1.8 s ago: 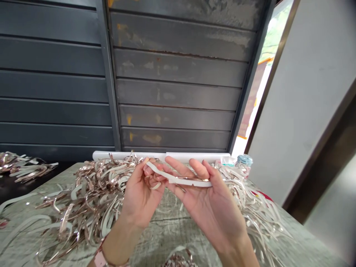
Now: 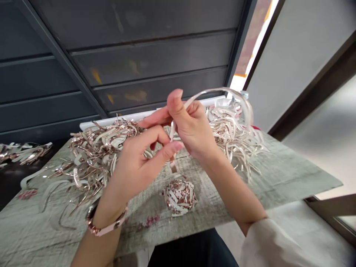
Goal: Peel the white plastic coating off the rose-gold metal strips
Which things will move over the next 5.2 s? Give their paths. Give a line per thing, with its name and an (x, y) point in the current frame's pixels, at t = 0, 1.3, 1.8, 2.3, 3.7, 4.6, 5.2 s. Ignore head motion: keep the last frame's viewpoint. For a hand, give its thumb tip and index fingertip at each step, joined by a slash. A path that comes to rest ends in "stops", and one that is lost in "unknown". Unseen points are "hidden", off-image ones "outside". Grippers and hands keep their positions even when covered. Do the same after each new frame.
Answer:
curved white and rose-gold strip: (220, 90) (208, 157) (178, 116) (168, 112) (177, 99) (169, 97) (155, 101)
left hand: (177, 144)/(169, 156) (183, 217)/(166, 168) (185, 137)/(187, 156) (180, 146)/(178, 167) (153, 135)/(148, 127) (142, 134)/(150, 133) (142, 136)/(149, 133)
right hand: (159, 95)/(146, 126) (180, 132)/(183, 145) (169, 94)/(162, 74) (166, 116)/(153, 95) (173, 103)/(153, 107) (156, 120)/(142, 121) (148, 119)/(131, 123)

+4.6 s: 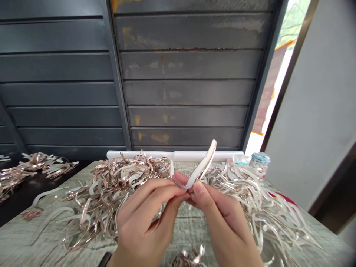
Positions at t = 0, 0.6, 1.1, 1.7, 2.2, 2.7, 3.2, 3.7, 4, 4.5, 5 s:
curved white and rose-gold strip: (202, 166) (193, 168) (192, 169) (194, 169) (194, 169) (202, 182) (230, 176) (274, 169) (286, 169) (233, 145) (230, 166)
left hand: (176, 191)/(184, 194) (176, 194)/(184, 195) (172, 195)/(183, 202) (182, 202)/(187, 201) (178, 199)/(187, 202) (177, 206)/(184, 217) (176, 208)/(182, 221) (189, 254)/(193, 256) (188, 264)/(191, 266) (198, 242)/(200, 244) (200, 239)/(202, 250)
right hand: (193, 185)/(176, 177) (187, 184)/(169, 180) (181, 188)/(164, 183) (186, 191)/(170, 183) (190, 191)/(175, 207) (205, 178)/(184, 183) (234, 164)/(214, 171) (275, 150)/(271, 156) (287, 146)/(283, 154) (235, 170)/(213, 166) (241, 154)/(228, 154)

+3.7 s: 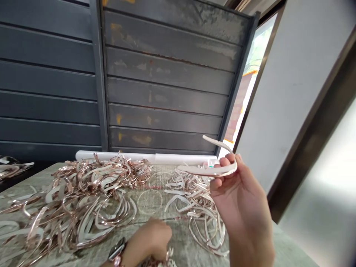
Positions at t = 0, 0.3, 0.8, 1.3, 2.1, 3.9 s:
curved white and rose-gold strip: (230, 168) (238, 167) (204, 147) (201, 165) hidden hidden
left hand: (162, 252)/(165, 253) (159, 260)/(161, 262) (171, 238)/(172, 241) (173, 236)/(174, 246) (165, 249)/(170, 259) (131, 203)/(133, 201)
right hand: (233, 152)/(229, 157) (241, 150)/(237, 156) (203, 168)/(187, 165) (209, 155)/(200, 155) (210, 173)/(210, 171) (202, 160)/(196, 157)

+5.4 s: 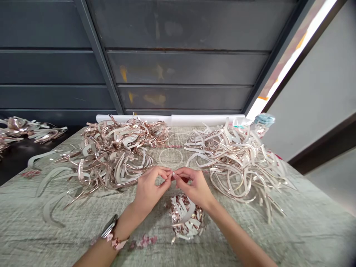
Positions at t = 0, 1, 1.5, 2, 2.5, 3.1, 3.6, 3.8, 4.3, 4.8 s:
curved white and rose-gold strip: (190, 208) (192, 208) (194, 210) (196, 210) (191, 200) (164, 172) (165, 172) (164, 173) (182, 173) (183, 170)
left hand: (167, 175)/(166, 180) (169, 176)/(162, 184) (163, 169)/(161, 169) (172, 177)/(167, 185) (170, 170)/(167, 180) (147, 183)/(156, 193) (166, 193)/(169, 206) (166, 193)/(169, 208) (170, 189)/(172, 208) (169, 183)/(172, 199)
right hand: (174, 177)/(169, 178) (175, 175)/(172, 178) (172, 178)/(172, 181) (171, 181)/(171, 185) (170, 180)/(173, 182) (166, 198)/(155, 177) (171, 195)/(155, 180) (174, 187)/(156, 182) (178, 200)/(161, 168) (185, 168)/(167, 178)

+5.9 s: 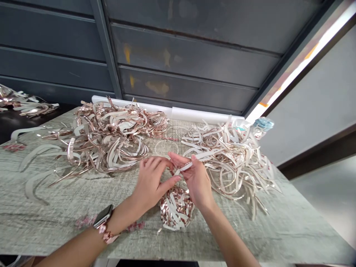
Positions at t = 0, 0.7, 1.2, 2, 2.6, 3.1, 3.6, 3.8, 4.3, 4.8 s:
curved white and rose-gold strip: (192, 162) (187, 166) (185, 166) (194, 163) (191, 163) (193, 175) (188, 170) (189, 163) (192, 164) (186, 168)
left hand: (177, 175)/(173, 172) (173, 171)/(171, 177) (171, 169)/(169, 172) (169, 167)/(165, 170) (175, 168)/(173, 174) (172, 170)/(170, 177) (170, 167)/(177, 167) (171, 168)/(180, 167) (169, 170)/(176, 176) (160, 177)/(179, 173)
right hand: (191, 154)/(172, 154) (181, 158)/(165, 159) (178, 158)/(164, 158) (195, 151)/(184, 154) (190, 150)/(169, 148) (181, 158)/(162, 155) (193, 150)/(173, 145) (204, 146)/(180, 140) (176, 159)/(163, 156) (187, 152)/(168, 163)

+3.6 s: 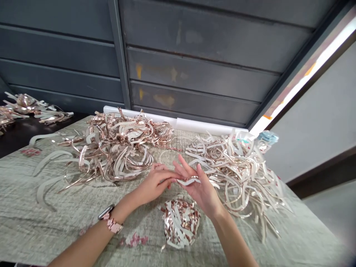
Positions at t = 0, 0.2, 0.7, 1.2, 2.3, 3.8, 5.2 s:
curved white and rose-gold strip: (192, 180) (193, 173) (196, 175) (191, 178) (205, 166) (198, 184) (157, 148)
left hand: (174, 176)/(181, 176) (175, 177)/(184, 177) (173, 180)/(180, 186) (165, 187)/(183, 183) (187, 199)/(187, 172) (165, 173)/(167, 174) (155, 157)/(158, 165)
right hand: (197, 160)/(178, 155) (208, 157)/(185, 150) (180, 168)/(167, 165) (191, 162)/(173, 173) (209, 156)/(192, 163) (176, 176)/(173, 175) (180, 169)/(175, 168)

